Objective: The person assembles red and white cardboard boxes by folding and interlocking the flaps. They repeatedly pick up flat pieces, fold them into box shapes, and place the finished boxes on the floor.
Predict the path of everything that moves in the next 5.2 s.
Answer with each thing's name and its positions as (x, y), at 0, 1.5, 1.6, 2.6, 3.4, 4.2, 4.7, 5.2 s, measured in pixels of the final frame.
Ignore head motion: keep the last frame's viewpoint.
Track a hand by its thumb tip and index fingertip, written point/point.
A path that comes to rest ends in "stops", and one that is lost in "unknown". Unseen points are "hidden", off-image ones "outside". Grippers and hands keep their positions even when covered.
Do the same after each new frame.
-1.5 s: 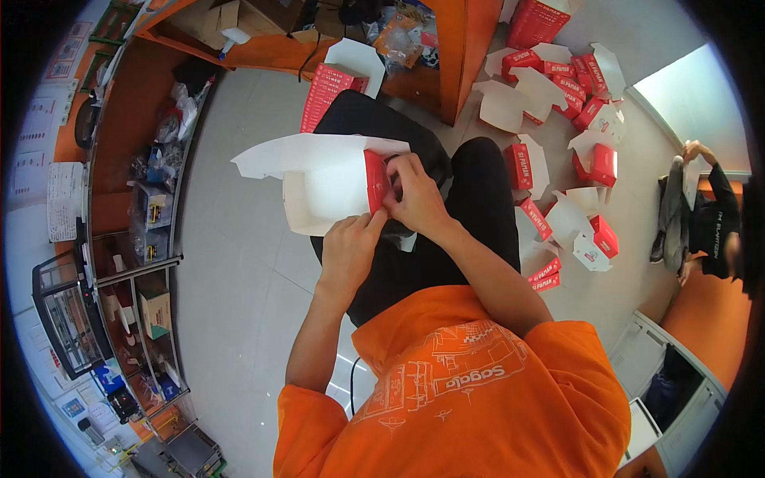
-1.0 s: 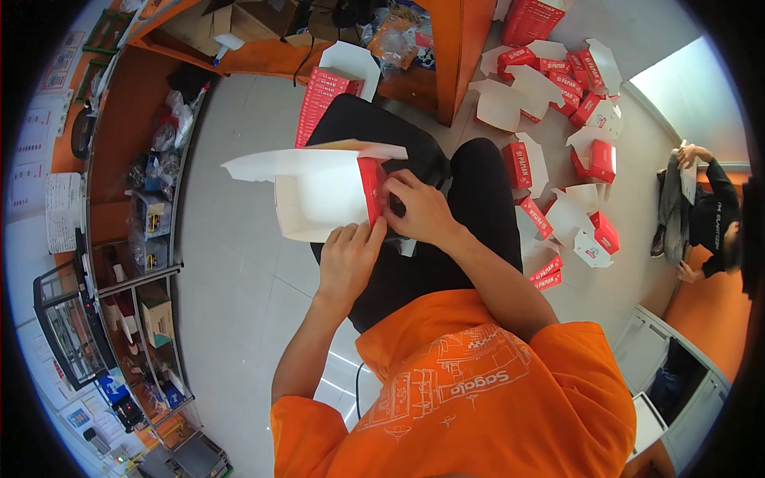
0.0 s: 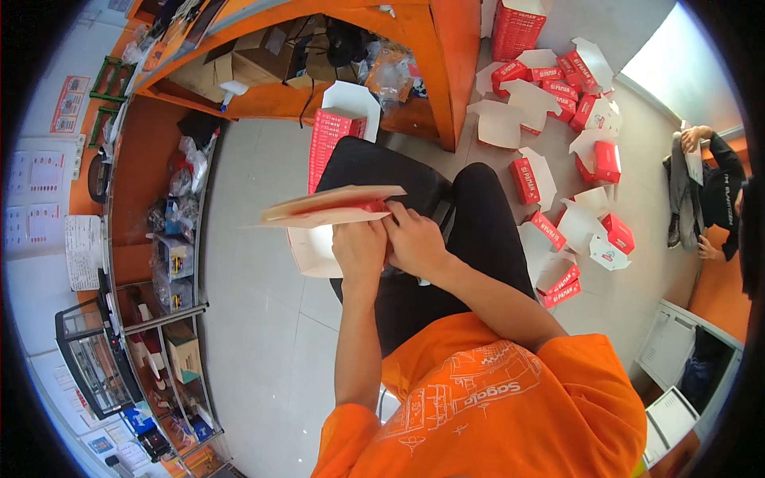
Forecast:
stack of nested red and white boxes: (332, 227) (320, 247) (325, 247) (358, 240) (372, 214) (358, 207) (350, 208) (349, 213)
red and white cardboard box: (533, 179) (533, 179) (533, 179) (539, 155) (377, 204) (359, 201) (350, 205) (349, 211)
left hand: (373, 208)/(366, 217) (269, 267)/(284, 273) (268, 268)/(283, 275) (312, 249)/(315, 248) (334, 236)/(333, 224) (417, 227)/(424, 190) (405, 226)/(407, 216) (406, 235)/(412, 228)
right hand: (390, 245)/(385, 217) (380, 229)/(381, 197) (393, 220)/(395, 192) (530, 199)/(534, 196) (433, 230)/(421, 226) (432, 218)/(427, 178) (414, 208)/(410, 187) (415, 212)/(409, 194)

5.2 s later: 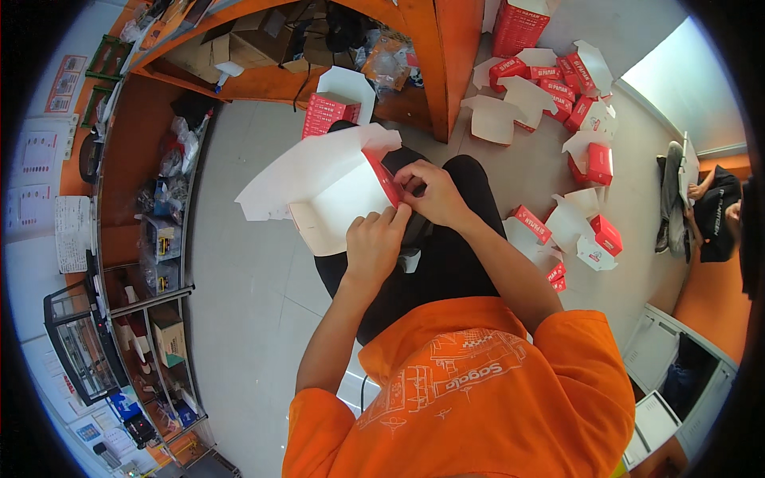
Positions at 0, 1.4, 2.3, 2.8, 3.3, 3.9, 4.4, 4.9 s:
stack of nested red and white boxes: (337, 197) (322, 206) (329, 214) (333, 223) (338, 219) (338, 219) (329, 223) (302, 287)
left hand: (393, 222)/(399, 215) (337, 180)/(344, 173) (353, 184)/(357, 174) (315, 256)/(303, 250) (305, 238)/(310, 247) (315, 250)/(312, 249) (297, 250)/(294, 240) (278, 259)/(269, 262)
right hand: (403, 199)/(398, 181) (363, 183)/(365, 176) (372, 182)/(377, 180) (383, 195)/(381, 185) (387, 193)/(387, 186) (378, 195)/(378, 183) (433, 174)/(437, 166) (491, 168)/(495, 150)

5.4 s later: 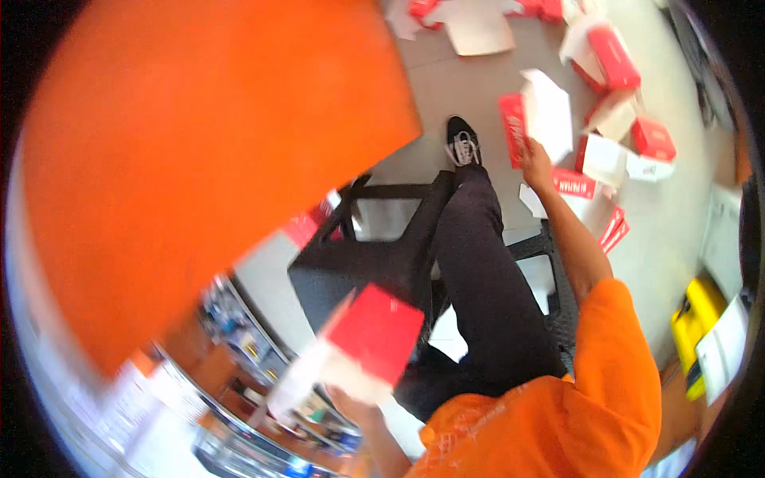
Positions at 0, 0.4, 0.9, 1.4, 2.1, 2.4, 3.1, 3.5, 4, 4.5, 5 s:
stack of nested red and white boxes: (359, 344) (358, 339) (370, 346) (356, 372) (341, 371) (338, 378) (348, 381) (348, 393) (348, 393) (351, 389) (343, 393)
red and white cardboard box: (534, 119) (448, 443) (345, 412) (342, 426) (333, 436) (332, 432) (342, 431) hidden hidden hidden hidden
left hand: (346, 380)/(335, 367) (340, 343)/(331, 326) (361, 341)/(352, 339) (338, 371)/(350, 348) (397, 383)/(384, 379) (395, 389)/(393, 386) (414, 376)/(405, 369) (406, 384)/(401, 375) (362, 362)/(360, 358) (360, 344)/(360, 339) (338, 383)/(338, 375)
right hand: (522, 143)/(525, 134) (535, 333)/(519, 334) (430, 360)/(398, 371) (415, 381)/(392, 383) (421, 338)/(393, 317) (403, 334)/(385, 309) (407, 338)/(392, 319) (407, 345)/(384, 323) (380, 336)/(362, 322) (373, 336)/(368, 326) (380, 357)/(363, 332)

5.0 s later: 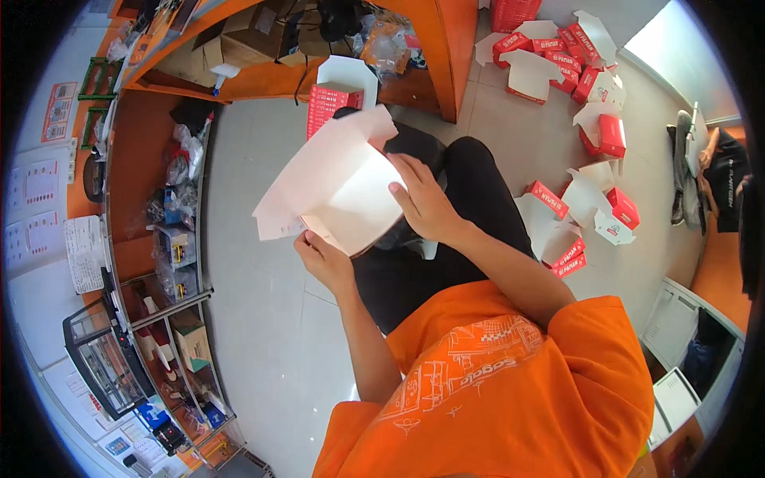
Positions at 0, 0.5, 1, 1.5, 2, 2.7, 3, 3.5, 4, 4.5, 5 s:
stack of nested red and white boxes: (344, 194) (351, 185) (351, 190) (351, 190) (299, 177) (367, 177) (359, 179) (342, 182) (343, 185) stops
red and white cardboard box: (544, 206) (544, 206) (537, 209) (574, 127) (357, 212) (345, 180) (342, 185) (331, 185) (337, 184) (340, 189) hidden
left hand: (309, 231)/(309, 229) (303, 224)/(298, 225) (324, 292)/(328, 293) (428, 259)/(417, 248) (322, 255)/(276, 233) (304, 205)/(320, 206) (310, 211)/(310, 210) (409, 190)/(393, 162) (402, 202)/(401, 189) (406, 205)/(405, 195) (376, 180)/(382, 165)
right hand: (394, 185)/(392, 158) (492, 167)/(491, 153) (527, 222)/(528, 218) (588, 151)/(595, 136) (413, 215)/(429, 151) (394, 137)/(378, 118) (396, 154)/(375, 127) (419, 168)/(379, 133) (407, 178)/(401, 154) (410, 177)/(406, 164) (407, 176)/(406, 165)

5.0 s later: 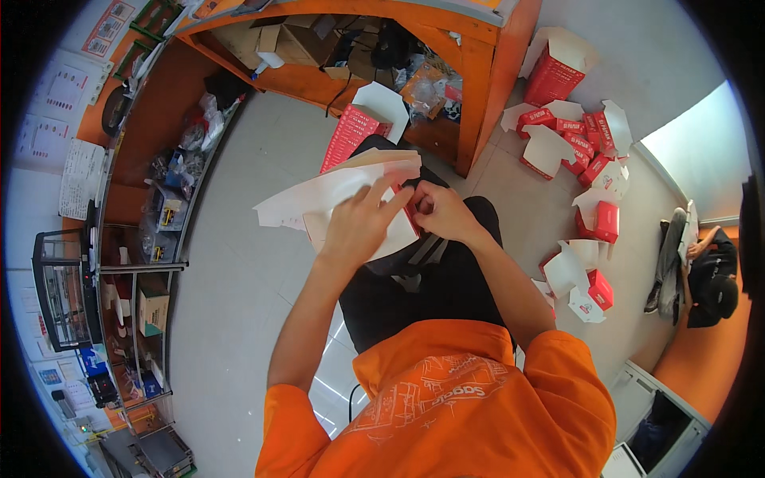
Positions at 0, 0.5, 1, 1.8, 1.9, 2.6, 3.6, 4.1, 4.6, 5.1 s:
stack of nested red and white boxes: (355, 209) (347, 211) (356, 215) (348, 205) (345, 203) (275, 301) (349, 207) (385, 205) (368, 205) (366, 203)
red and white cardboard box: (546, 151) (546, 151) (546, 151) (546, 151) (546, 151) (546, 151) (407, 201) (391, 195) (368, 196) (361, 197)
left hand: (391, 211)/(400, 199) (379, 204)/(385, 199) (325, 205)/(320, 198) (308, 228)/(308, 223) (303, 228)/(305, 225) (281, 281)/(262, 276) (338, 222)/(329, 213) (336, 230)/(336, 222) (409, 246)/(408, 214) (406, 253)/(419, 235)
right hand: (416, 215)/(418, 205) (398, 197)/(403, 192) (401, 199)/(406, 193) (400, 198)/(402, 187) (416, 203)/(422, 184) (525, 188)/(525, 187) (415, 282)/(389, 276) (381, 266)/(364, 254) (437, 227)/(429, 205) (425, 229)/(426, 207)

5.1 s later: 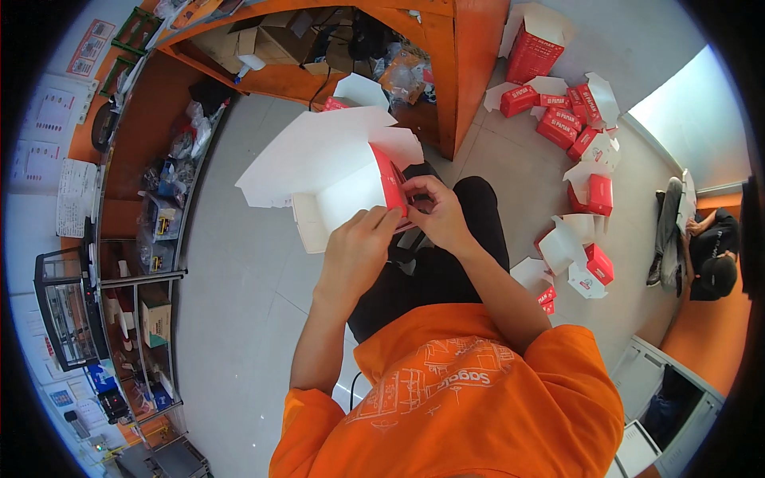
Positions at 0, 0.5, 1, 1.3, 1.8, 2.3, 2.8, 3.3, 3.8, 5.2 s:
stack of nested red and white boxes: (344, 189) (345, 196) (342, 198) (344, 200) (341, 198) (342, 192) (345, 189) (312, 214) (287, 262) (298, 193)
red and white cardboard box: (562, 249) (562, 249) (562, 249) (562, 249) (562, 249) (562, 249) (562, 249) (562, 249) (562, 249) (408, 168)
left hand: (384, 232)/(394, 212) (392, 245)/(399, 220) (391, 247)/(398, 222) (391, 238)/(400, 225) (369, 196)/(374, 188) (378, 191)/(382, 187) (301, 206)/(296, 193) (273, 215)/(268, 215) (265, 246)/(244, 238) (307, 204)/(318, 195)
right hand: (405, 209)/(403, 186) (407, 208)/(406, 193) (409, 209)/(405, 194) (404, 209)/(403, 178) (392, 182)/(391, 165) (394, 172)/(394, 165) (393, 201)/(389, 166) (526, 225)/(527, 221) (513, 262)/(523, 266) (349, 261)/(336, 243)

